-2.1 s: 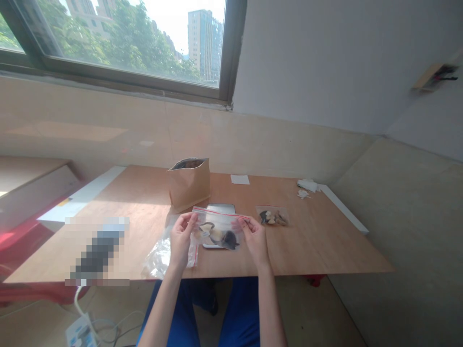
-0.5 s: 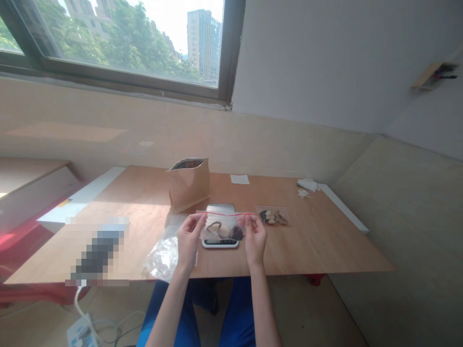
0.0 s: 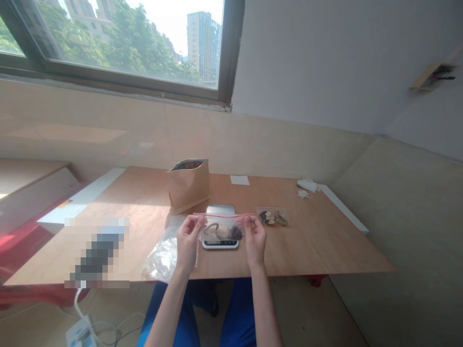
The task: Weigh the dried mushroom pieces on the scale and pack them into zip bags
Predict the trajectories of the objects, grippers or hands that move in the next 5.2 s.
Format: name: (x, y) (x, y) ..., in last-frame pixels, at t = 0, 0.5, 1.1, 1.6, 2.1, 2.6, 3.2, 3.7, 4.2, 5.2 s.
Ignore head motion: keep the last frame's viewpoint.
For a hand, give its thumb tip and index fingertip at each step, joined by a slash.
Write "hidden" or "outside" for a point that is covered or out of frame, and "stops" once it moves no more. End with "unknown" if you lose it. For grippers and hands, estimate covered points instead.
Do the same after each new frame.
filled clear zip bag of mushrooms: (223, 228) (222, 232) (223, 232) (223, 234) (223, 234) (223, 236) (222, 236) (220, 234) (220, 233) (241, 236)
left hand: (204, 218)/(205, 222) (207, 220)/(209, 223) (209, 219)/(210, 220) (211, 224)/(211, 224) (211, 223)/(209, 223) (217, 227)/(217, 227) (219, 229)/(221, 230) (218, 227)/(217, 228) (214, 225)/(213, 228) unknown
right hand: (246, 217)/(241, 221) (239, 221)/(235, 222) (241, 221)/(236, 223) (236, 225)/(234, 226) (234, 224)/(232, 227) (228, 227)/(228, 229) (227, 228)/(226, 229) (223, 226)/(224, 229) (225, 224)/(222, 229) (273, 213)/(259, 226)

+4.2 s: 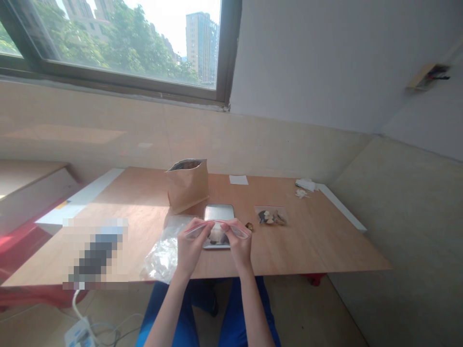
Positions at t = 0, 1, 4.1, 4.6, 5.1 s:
filled clear zip bag of mushrooms: (218, 232) (239, 235) (279, 228) stops
brown kraft paper pouch: (188, 186) (188, 186) (198, 204) stops
right hand: (222, 223)/(220, 229) (271, 212)/(257, 225) (191, 213)/(190, 205) (196, 214)/(190, 206) unknown

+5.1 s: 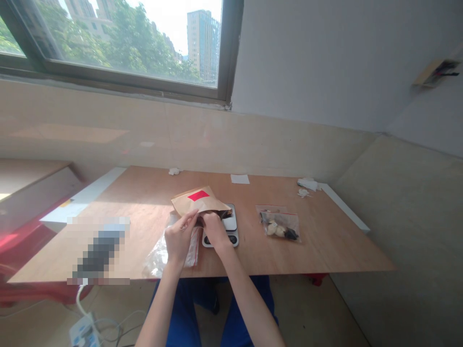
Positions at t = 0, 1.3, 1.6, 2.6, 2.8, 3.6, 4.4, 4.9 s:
left hand: (197, 217)/(197, 213) (185, 209)/(185, 206) (185, 210)/(186, 207) (192, 213)/(192, 210) (194, 215)/(194, 211) (195, 213)/(194, 209) (192, 209)/(192, 206) (190, 209)/(190, 206)

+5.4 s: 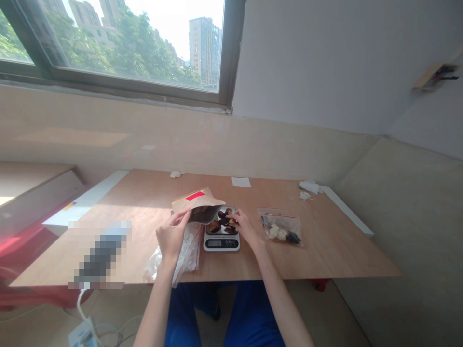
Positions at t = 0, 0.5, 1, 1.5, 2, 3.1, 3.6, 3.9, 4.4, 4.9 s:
right hand: (232, 222)/(225, 218) (234, 223)/(224, 216) (238, 223)/(227, 213) (239, 221)/(230, 208) (227, 217)/(226, 215) (213, 221)/(197, 220) unknown

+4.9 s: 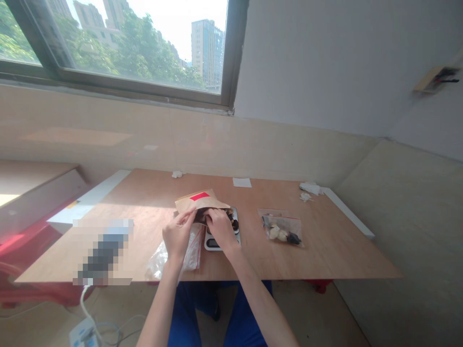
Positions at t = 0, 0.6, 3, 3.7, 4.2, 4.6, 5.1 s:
brown kraft paper pouch: (200, 203) (199, 205) (200, 203) (198, 197) (194, 188) stops
tan dried mushroom piece: hidden hidden hidden (242, 205) (241, 216) (232, 213) (232, 213)
left hand: (195, 213)/(195, 209) (191, 211)/(191, 209) (197, 214)/(196, 210) (188, 190)/(186, 188) (181, 186)/(176, 181) (187, 212)/(189, 209) (193, 224)/(196, 223)
right hand: (208, 216)/(201, 216) (232, 229)/(229, 231) unknown

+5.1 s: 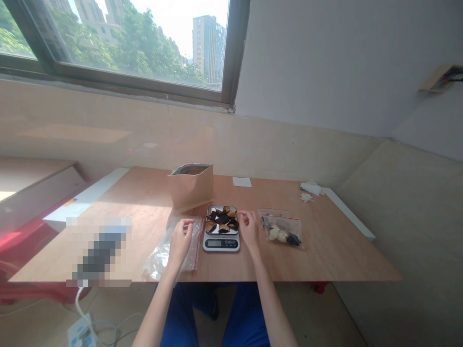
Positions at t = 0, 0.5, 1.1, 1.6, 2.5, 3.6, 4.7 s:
empty clear zip bag: (181, 245) (181, 245) (181, 245) (181, 245) (184, 244) (213, 221) (193, 226)
tan dried mushroom piece: (224, 228) (223, 229) (250, 218) (247, 227) hidden (250, 228) hidden
left hand: (192, 224)/(194, 222) (195, 228)/(197, 227) (204, 229)/(208, 226) (210, 232)/(215, 230) (186, 229)/(187, 232) (204, 227)/(199, 238) (192, 219)/(188, 232)
right hand: (243, 216)/(238, 213) (223, 229)/(220, 229) (247, 219)/(244, 217) (250, 228)/(245, 223) (246, 229)/(239, 227) (228, 215)/(225, 211) (235, 229)/(232, 225)

